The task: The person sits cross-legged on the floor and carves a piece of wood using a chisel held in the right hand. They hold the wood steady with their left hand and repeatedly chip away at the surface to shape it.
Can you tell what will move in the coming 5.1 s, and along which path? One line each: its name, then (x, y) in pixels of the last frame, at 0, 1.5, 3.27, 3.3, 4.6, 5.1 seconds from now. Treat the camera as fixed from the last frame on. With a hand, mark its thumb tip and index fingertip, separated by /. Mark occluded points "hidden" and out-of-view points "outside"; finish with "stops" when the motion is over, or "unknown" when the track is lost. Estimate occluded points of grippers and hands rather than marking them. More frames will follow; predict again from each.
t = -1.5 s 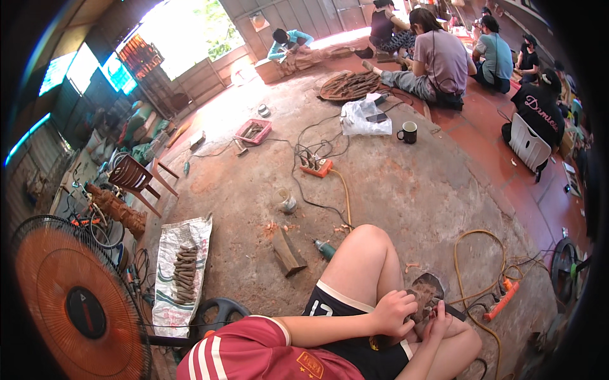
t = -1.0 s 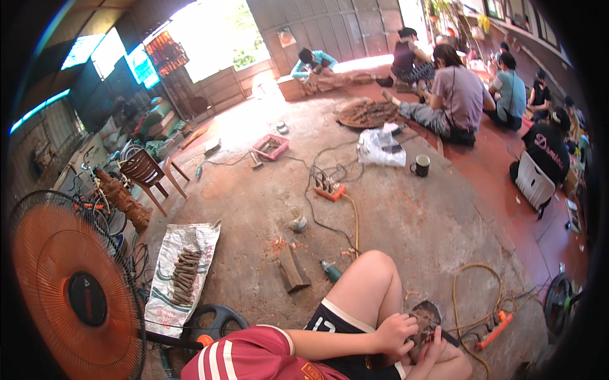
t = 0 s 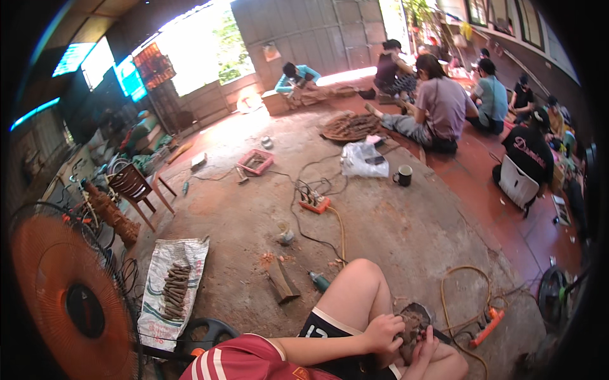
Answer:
flat metal chisel: (440, 335) (428, 337) (430, 338) (430, 338) (425, 334) (423, 334)
right hand: (433, 326)/(429, 332) (415, 328)/(414, 328) (426, 326)/(426, 322) (425, 326)/(426, 321) (415, 323)/(414, 322) (414, 323)/(414, 321)

